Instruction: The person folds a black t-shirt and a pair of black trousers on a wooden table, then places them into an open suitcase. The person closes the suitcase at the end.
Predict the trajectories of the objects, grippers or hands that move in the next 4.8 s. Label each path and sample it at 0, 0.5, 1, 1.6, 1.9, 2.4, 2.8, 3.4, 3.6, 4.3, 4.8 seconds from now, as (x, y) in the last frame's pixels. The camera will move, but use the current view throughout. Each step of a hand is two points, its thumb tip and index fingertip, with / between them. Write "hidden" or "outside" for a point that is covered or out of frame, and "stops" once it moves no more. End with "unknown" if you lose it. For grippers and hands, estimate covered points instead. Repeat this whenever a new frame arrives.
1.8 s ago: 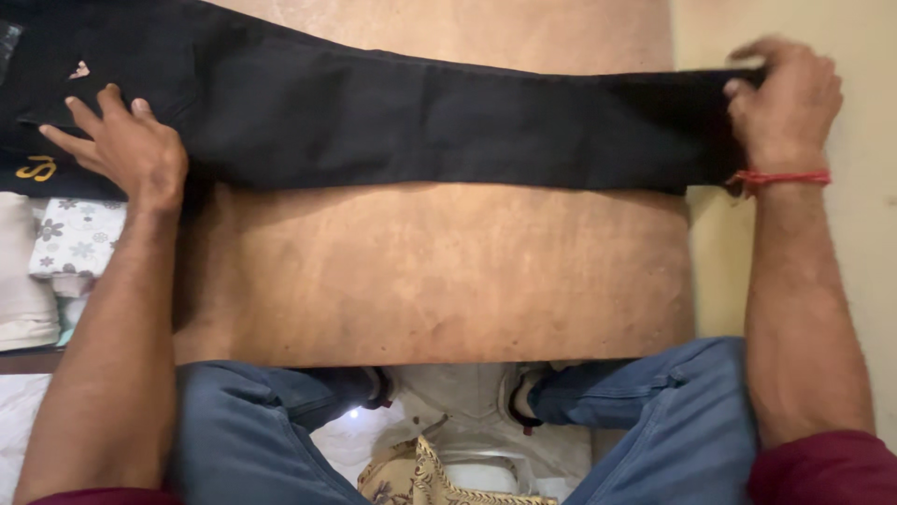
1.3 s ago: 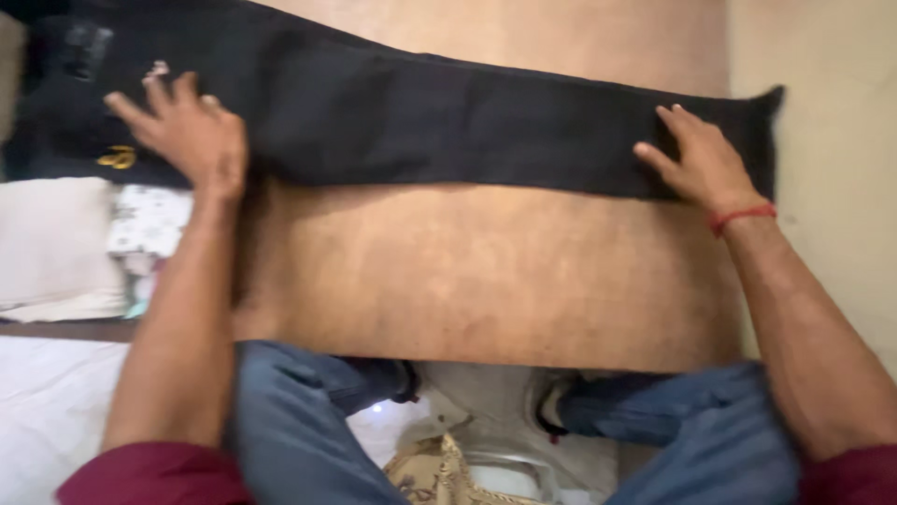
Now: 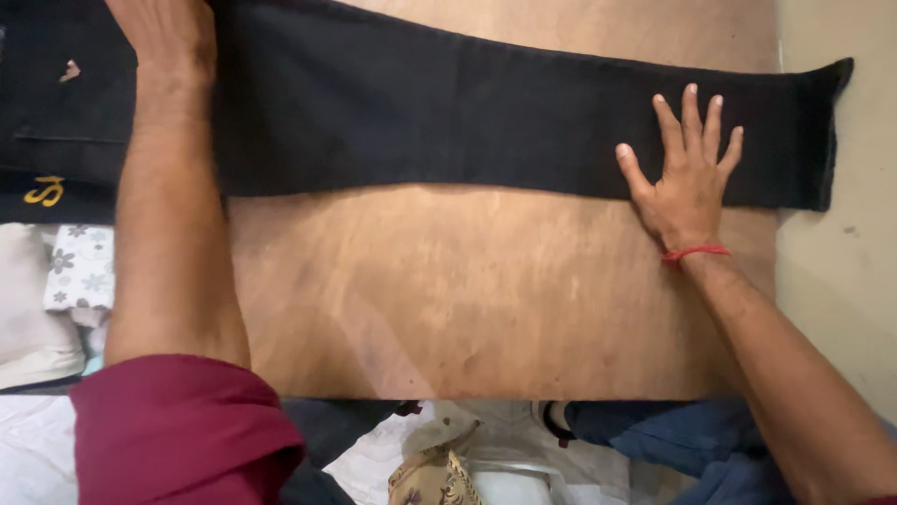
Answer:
black trousers: (364, 105) (358, 104) (345, 99) (344, 86) (336, 90) (339, 94) (351, 108) (422, 241) (482, 323) (530, 144) (526, 168)
right hand: (620, 151)/(658, 99) (621, 148)/(673, 97) (679, 142)/(713, 117) (778, 180)/(791, 206) (799, 165)/(814, 183) (817, 129)/(808, 157) (811, 133)/(799, 159) outside outside (521, 492)/(542, 453) outside/(499, 497)

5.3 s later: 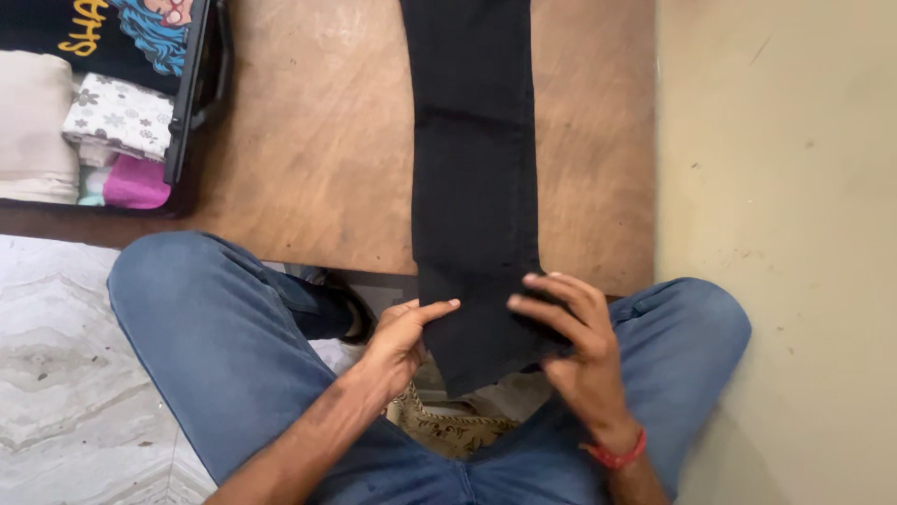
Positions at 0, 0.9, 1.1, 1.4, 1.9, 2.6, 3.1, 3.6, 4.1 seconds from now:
black trousers: (472, 91) (477, 116) (477, 119) (476, 116) (476, 106) (483, 123) (480, 121) (483, 115) (476, 125)
left hand: (451, 298)/(454, 301) (448, 316)/(466, 330) (468, 324)/(482, 343) (474, 338)/(478, 345) (480, 347)/(480, 354) (485, 367)/(482, 359) (487, 373)/(483, 364) (491, 377)/(485, 368) (486, 387)/(484, 370)
right hand: (548, 344)/(530, 296) (570, 378)/(533, 346) (560, 377)/(530, 344) (527, 365)/(518, 322) (503, 228)/(525, 225) (530, 223)/(531, 223) (532, 226)/(541, 224) (532, 155)/(533, 160) (511, 57)/(514, 76)

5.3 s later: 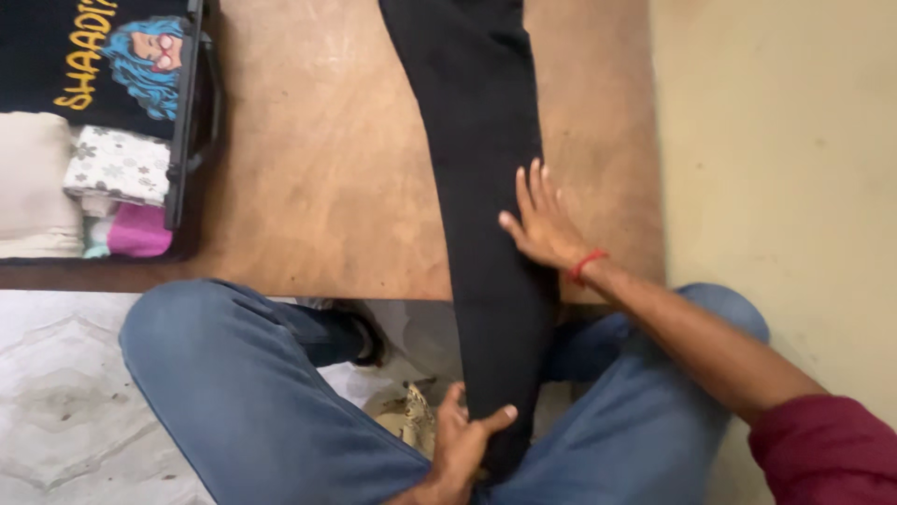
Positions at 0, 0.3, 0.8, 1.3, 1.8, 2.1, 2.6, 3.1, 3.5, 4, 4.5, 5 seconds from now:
black trousers: (484, 147) (484, 148) (494, 148) (490, 127) (474, 112) (475, 114) (473, 115) (473, 118) (475, 117) (474, 112) (476, 119) (476, 109)
left hand: (513, 410)/(486, 382) (517, 408)/(508, 387) (505, 369)/(515, 365) (457, 212)/(488, 222) (460, 246)/(437, 225) (462, 236)/(428, 208) (458, 223)/(430, 191) (451, 217)/(431, 194) (454, 219)/(430, 195) (457, 212)/(448, 198) (454, 187)/(446, 170) (502, 250)/(477, 197)
right hand: (501, 218)/(524, 169) (532, 298)/(562, 285) (550, 326)/(550, 336) (582, 211)/(556, 215) (534, 228)/(568, 207) (522, 232)/(557, 203) (533, 201)/(542, 193) (526, 196)/(537, 191) (524, 195)/(537, 188) (515, 197)/(526, 188) (511, 207)/(519, 196) (508, 226)/(546, 189)

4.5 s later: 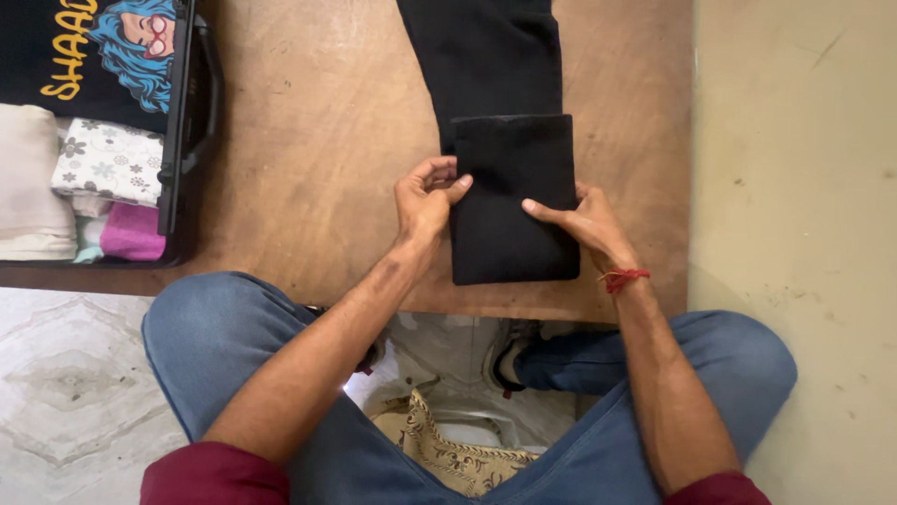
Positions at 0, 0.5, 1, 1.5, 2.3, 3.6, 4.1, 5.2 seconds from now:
black trousers: (498, 105) (498, 94) (491, 91) (487, 74) (431, 161) (406, 159) (472, 144) (466, 152)
left hand: (468, 179)/(460, 160) (516, 253)/(492, 193) (457, 277)/(498, 222) (449, 222)/(493, 181) (347, 290)/(391, 299) (128, 99)/(187, 99) (122, 68)/(98, 38) (271, 131)/(236, 117)
right hand: (529, 207)/(539, 192) (524, 226)/(570, 187) (534, 219)/(565, 230) (567, 208)/(551, 214) (529, 176)/(540, 153) (644, 42)/(627, 31) (600, 164)/(605, 155) (542, 183)/(601, 124)

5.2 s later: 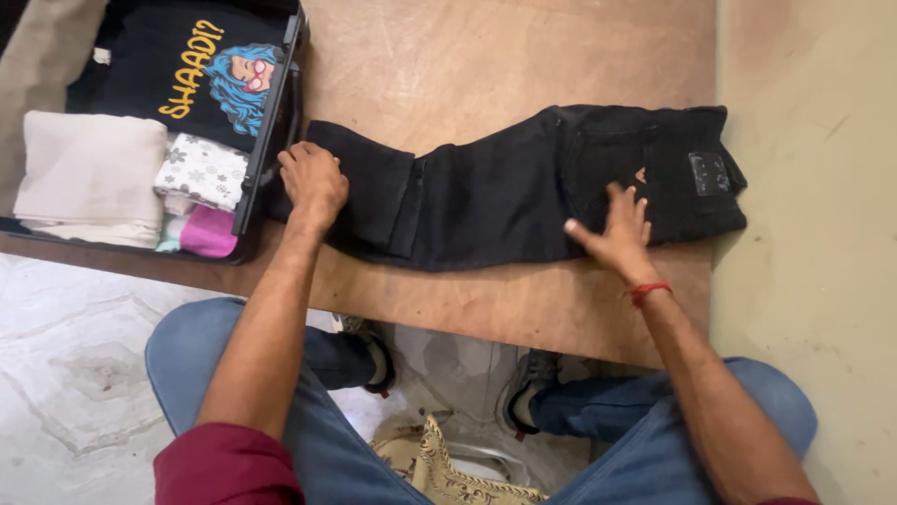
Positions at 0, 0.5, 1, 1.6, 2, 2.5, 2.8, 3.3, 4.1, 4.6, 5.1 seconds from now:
black trousers: (505, 194) (511, 193) (474, 177) (472, 173) (470, 174) (466, 167) (477, 182) (487, 177) (570, 169) (569, 177) (559, 177)
left hand: (335, 162)/(308, 148) (345, 179)/(305, 149) (238, 149)/(208, 150) (423, 207)/(408, 142) (428, 215)/(413, 161) (464, 244)/(475, 202) (374, 179)/(356, 154) (260, 157)/(220, 148) (546, 172)/(522, 146) (456, 191)/(424, 154) (403, 187)/(394, 193)
right hand: (571, 227)/(627, 179) (557, 239)/(606, 185) (555, 234)/(593, 185) (532, 242)/(544, 190) (541, 240)/(552, 190) (524, 251)/(522, 206) (526, 250)/(524, 207) (526, 255)/(527, 208) (522, 254)/(529, 209) (505, 260)/(519, 200) (503, 268)/(513, 203)

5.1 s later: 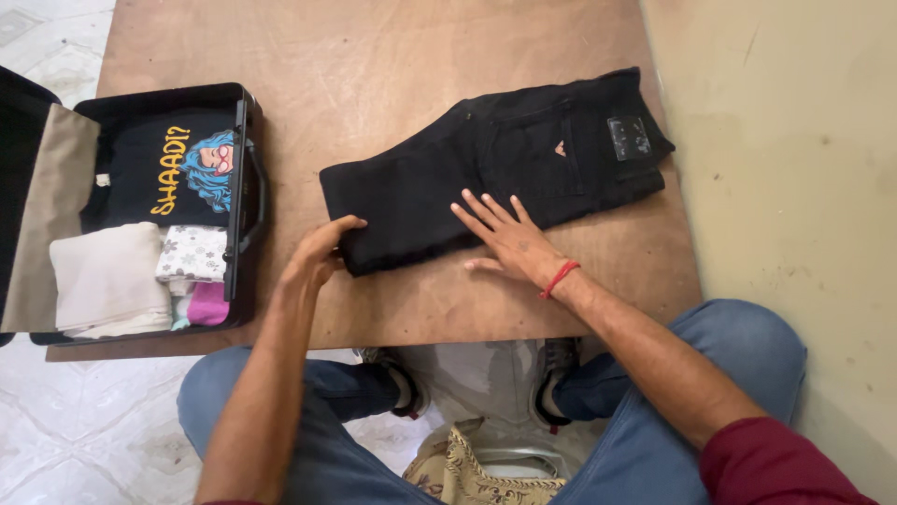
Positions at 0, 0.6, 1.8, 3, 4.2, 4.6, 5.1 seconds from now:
black trousers: (498, 168) (401, 216) (455, 209) (458, 218) (438, 225) stops
left hand: (359, 220)/(357, 227) (306, 209)/(288, 199) (409, 218)/(396, 230) (450, 237)/(429, 208) (381, 217)/(374, 224) (386, 211)/(383, 203) (399, 220)/(356, 190)
right hand: (465, 269)/(457, 206) (429, 291)/(416, 232) (524, 221)/(525, 173) (501, 189)/(512, 162) (470, 231)/(478, 176) (490, 191)/(492, 182) (473, 219)/(489, 172)

